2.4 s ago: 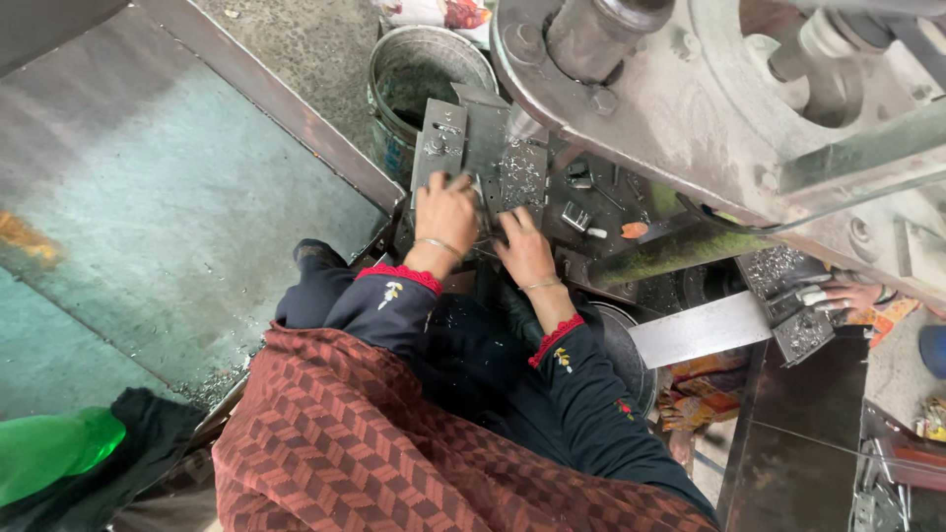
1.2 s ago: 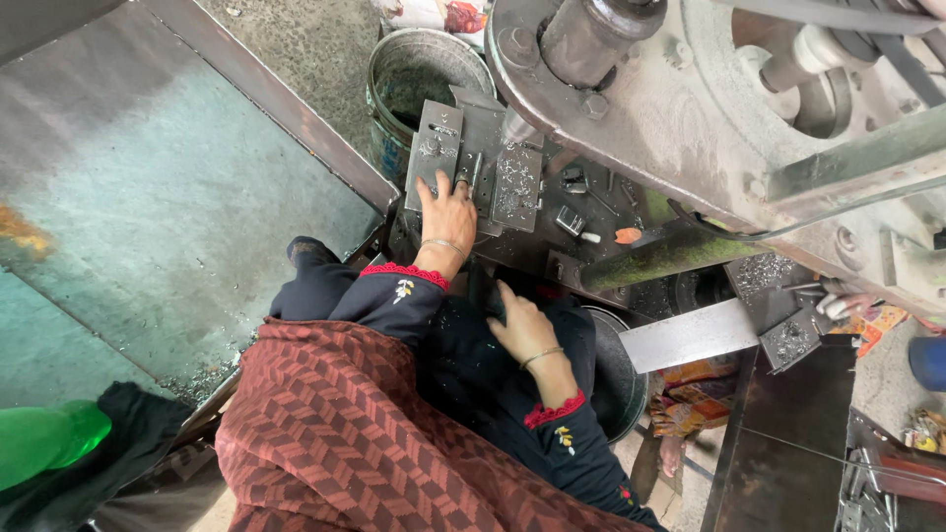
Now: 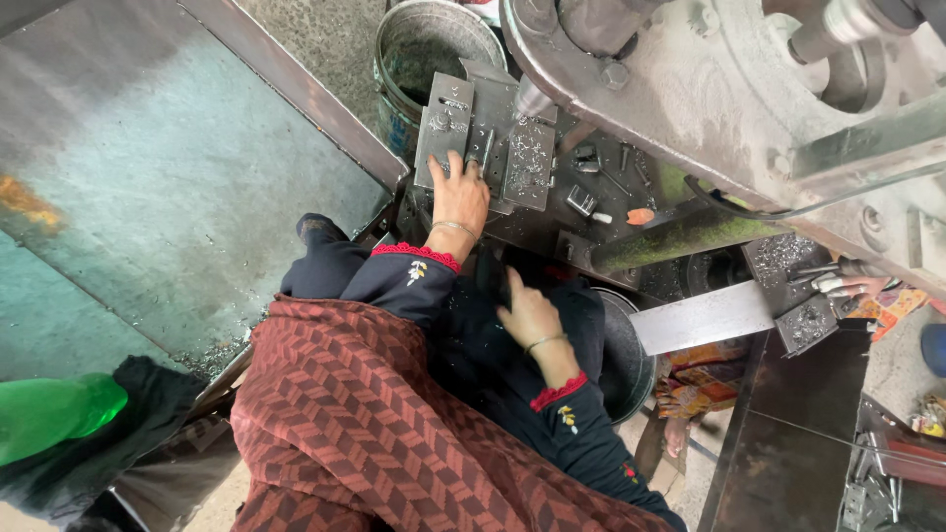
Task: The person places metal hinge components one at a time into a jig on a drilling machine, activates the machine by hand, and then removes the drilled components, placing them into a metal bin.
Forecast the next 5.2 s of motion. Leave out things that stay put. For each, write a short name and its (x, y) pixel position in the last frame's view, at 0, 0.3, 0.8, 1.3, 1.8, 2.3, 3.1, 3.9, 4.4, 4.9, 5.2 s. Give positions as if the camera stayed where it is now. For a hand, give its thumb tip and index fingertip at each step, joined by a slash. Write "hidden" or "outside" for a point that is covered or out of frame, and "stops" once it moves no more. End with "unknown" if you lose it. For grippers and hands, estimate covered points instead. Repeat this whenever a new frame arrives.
cloth-wrapped lever handle: (494, 278) (491, 281) (494, 287) (510, 256) (501, 288) (494, 292) (490, 295) (490, 304) (507, 300) stops
steel hinge: (486, 152) (490, 151) (503, 148) (503, 147) (503, 146) (501, 144) (499, 129) (502, 134) (519, 145) stops
left hand: (482, 190)/(472, 182) (483, 188)/(473, 181) (484, 177)/(477, 168) (477, 174)/(469, 173) (485, 181)/(481, 170) (483, 178)/(476, 171) (480, 178)/(475, 166) (478, 178)/(473, 154) (351, 102)/(354, 83) (307, 90)/(326, 66) (281, 97)/(306, 66)
right hand: (498, 312)/(510, 269) (499, 316)/(511, 272) (497, 316)/(515, 278) (510, 289)/(529, 250) (501, 320)/(518, 282) (496, 327)/(513, 285) (491, 328)/(508, 292) (492, 341)/(509, 298) (498, 360)/(509, 307) (488, 373)/(496, 324) (493, 369)/(509, 305)

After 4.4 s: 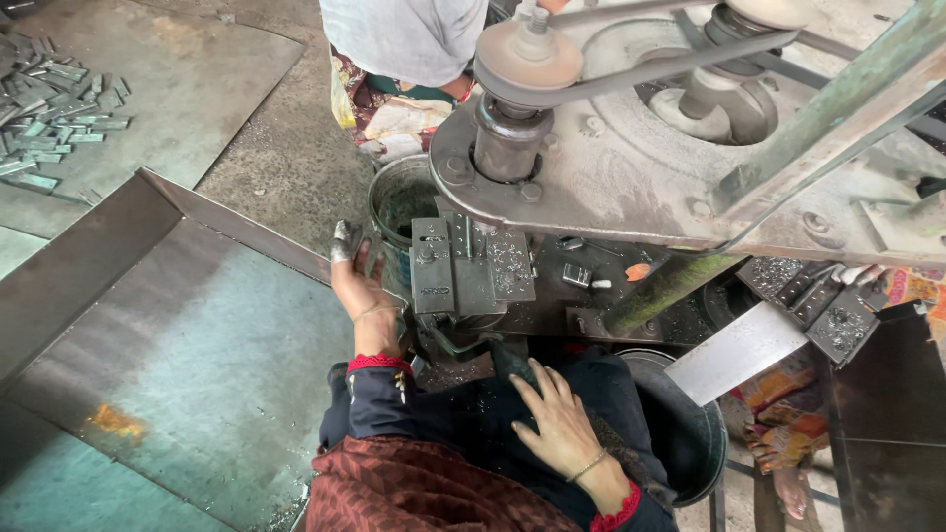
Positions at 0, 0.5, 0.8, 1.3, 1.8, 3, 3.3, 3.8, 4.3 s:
left hand: (340, 244)/(342, 230) (305, 247)/(318, 225) (288, 257)/(303, 230) (286, 261)/(302, 225) (284, 261)/(305, 218) (280, 252)/(303, 216) (278, 253)/(300, 218) (270, 258)/(290, 220) (295, 254)/(312, 227)
right hand: (517, 427)/(514, 373) (513, 443)/(508, 392) (514, 437)/(512, 371) (501, 436)/(497, 373) (504, 437)/(499, 376) (502, 430)/(500, 376) (506, 430)/(503, 377) (563, 402)/(545, 352) (577, 476)/(538, 404)

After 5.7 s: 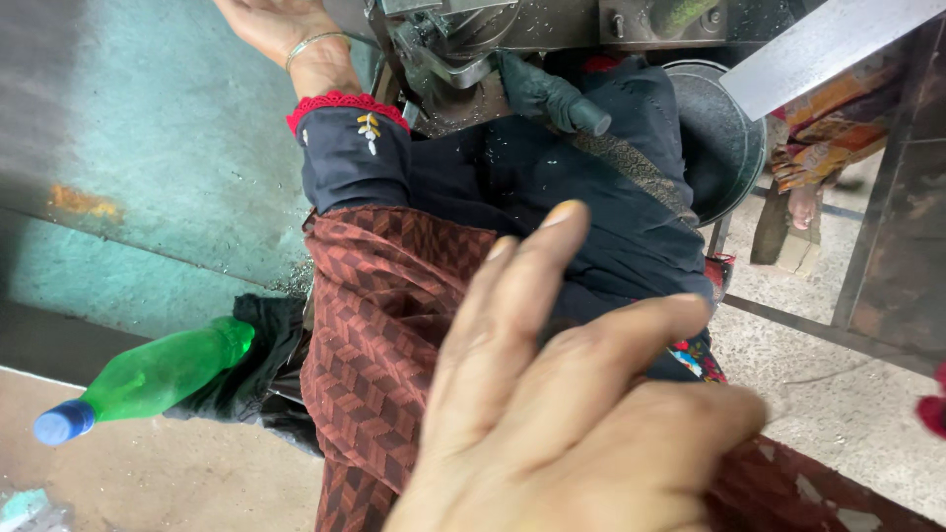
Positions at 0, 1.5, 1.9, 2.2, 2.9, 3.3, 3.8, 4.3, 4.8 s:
bunch of steel hinges: hidden hidden hidden hidden hidden hidden outside (130, 32) (165, 146)
left hand: (724, 467)/(730, 406) (208, 15)/outside (200, 35)/outside (197, 14)/outside outside outside outside (120, 51)/(130, 58) (185, 192)/(159, 205)
right hand: (543, 344)/(473, 259) (551, 203)/(483, 147) (547, 183)/(508, 131) (542, 188)/(522, 145) (541, 178)/(530, 114) (546, 179)/(535, 123) (549, 171)/(539, 117) (557, 161)/(546, 107) (553, 163)/(543, 111)

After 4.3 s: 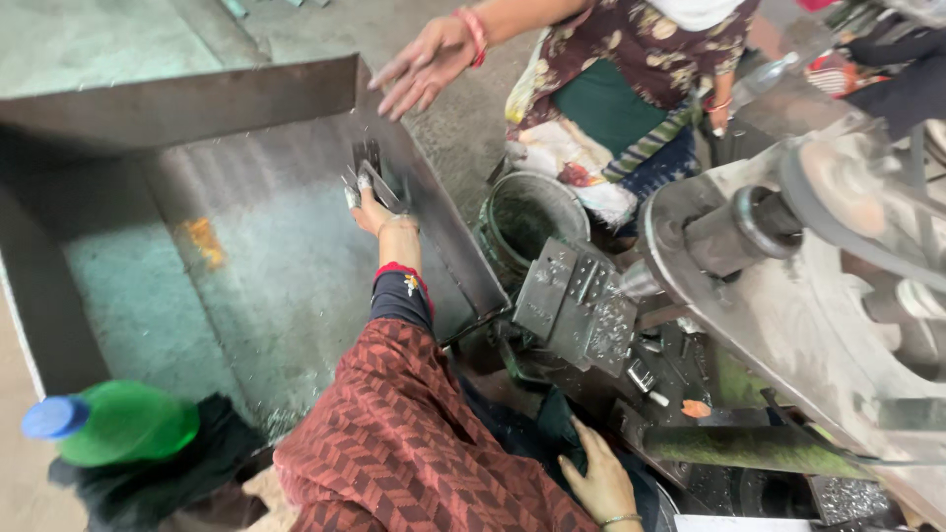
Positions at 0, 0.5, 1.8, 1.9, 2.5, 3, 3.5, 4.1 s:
cloth-wrapped lever handle: (559, 426) (559, 426) (559, 426) (559, 426) (559, 426) (559, 426) (559, 426) (546, 406)
bunch of steel hinges: (377, 180) (315, 230) (345, 215) (344, 229) (356, 266) (390, 298) stops
steel hinge: hidden hidden hidden hidden hidden hidden (357, 284) (566, 315)
left hand: (364, 183)/(356, 184) (290, 259)/(265, 251) (393, 242)/(386, 213) (398, 261)/(392, 232) (345, 272)/(334, 253) (376, 302)/(354, 267) (363, 298)/(349, 277) (548, 329)/(572, 308)
right hand: (561, 462)/(575, 419) (558, 461)/(571, 420) (560, 453)/(571, 413) (558, 450)/(570, 411) (559, 446)/(571, 409) (551, 443)/(564, 404) (551, 441)/(564, 401) (543, 438)/(555, 397)

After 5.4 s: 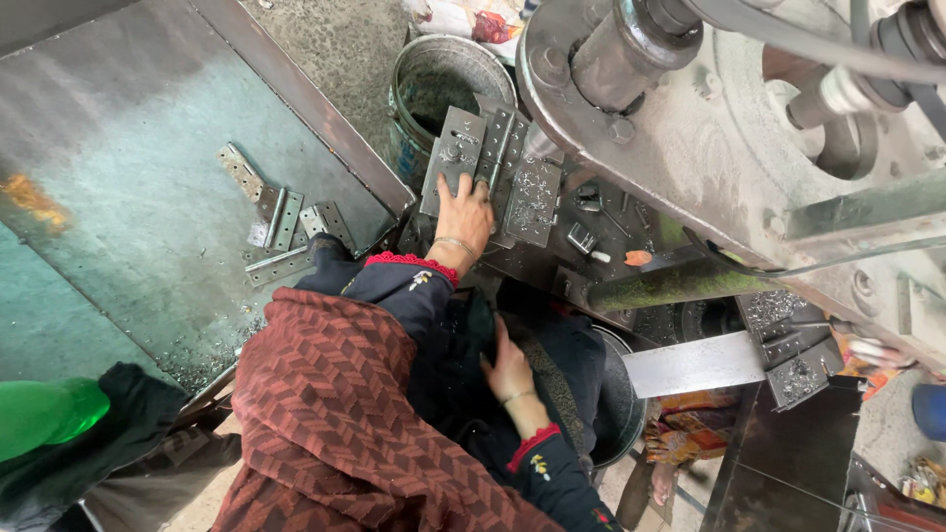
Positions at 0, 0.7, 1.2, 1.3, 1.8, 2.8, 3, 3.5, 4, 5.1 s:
cloth-wrapped lever handle: (480, 325) (483, 319) (484, 315) (490, 315) (483, 327) (494, 301) (498, 299) (515, 327) (515, 327) (491, 305)
steel hinge: (485, 199) (482, 179) (496, 162) (498, 167) (501, 164) (495, 184) (488, 209) (496, 199) (489, 213) (493, 187)
left hand: (484, 211)/(480, 201) (481, 204)/(478, 192) (486, 190)/(482, 183) (485, 191)/(481, 185) (488, 191)/(482, 187) (480, 218)/(478, 205) (474, 248)/(474, 231) (490, 212)/(488, 201) (470, 211)/(477, 187) (490, 221)/(484, 212)
right hand: (485, 355)/(502, 311) (487, 349)/(505, 308) (489, 351)/(506, 309) (492, 344)/(509, 302) (486, 356)/(504, 315) (495, 331)/(513, 290) (496, 328)/(514, 288) (526, 278)/(544, 249) (502, 246)/(505, 217) (496, 343)/(509, 299)

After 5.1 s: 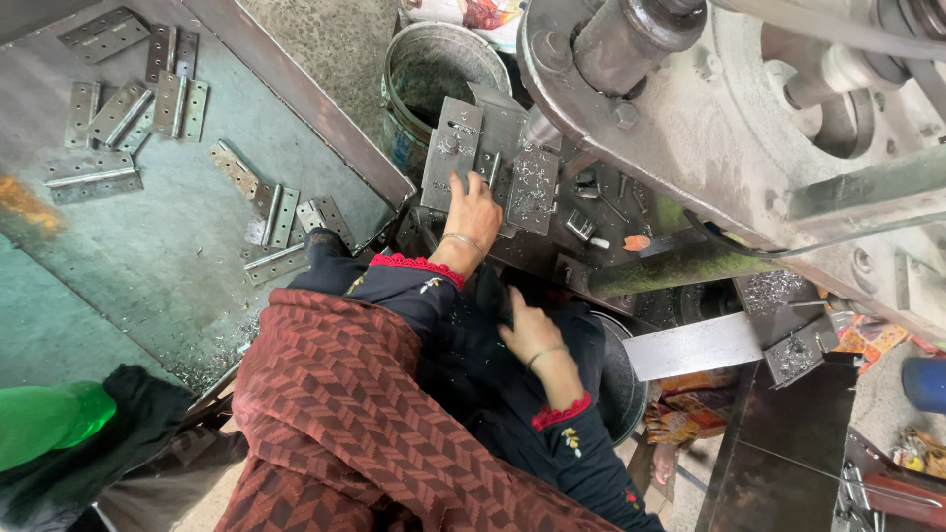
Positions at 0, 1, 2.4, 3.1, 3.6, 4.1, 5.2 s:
cloth-wrapped lever handle: (494, 296) (497, 293) (486, 313) (489, 308) (486, 322) (496, 301) (498, 297)
steel hinge: (492, 179) (491, 178) (496, 165) (495, 151) stops
steel hinge: (272, 214) (272, 214) (272, 214) (272, 214) (272, 214) (272, 214) (487, 210)
left hand: (491, 213)/(484, 203) (496, 217)/(490, 209) (490, 197)/(484, 197) (486, 192)/(480, 184) (494, 189)/(490, 174) (346, 174)/(340, 152) (472, 212)/(474, 204)

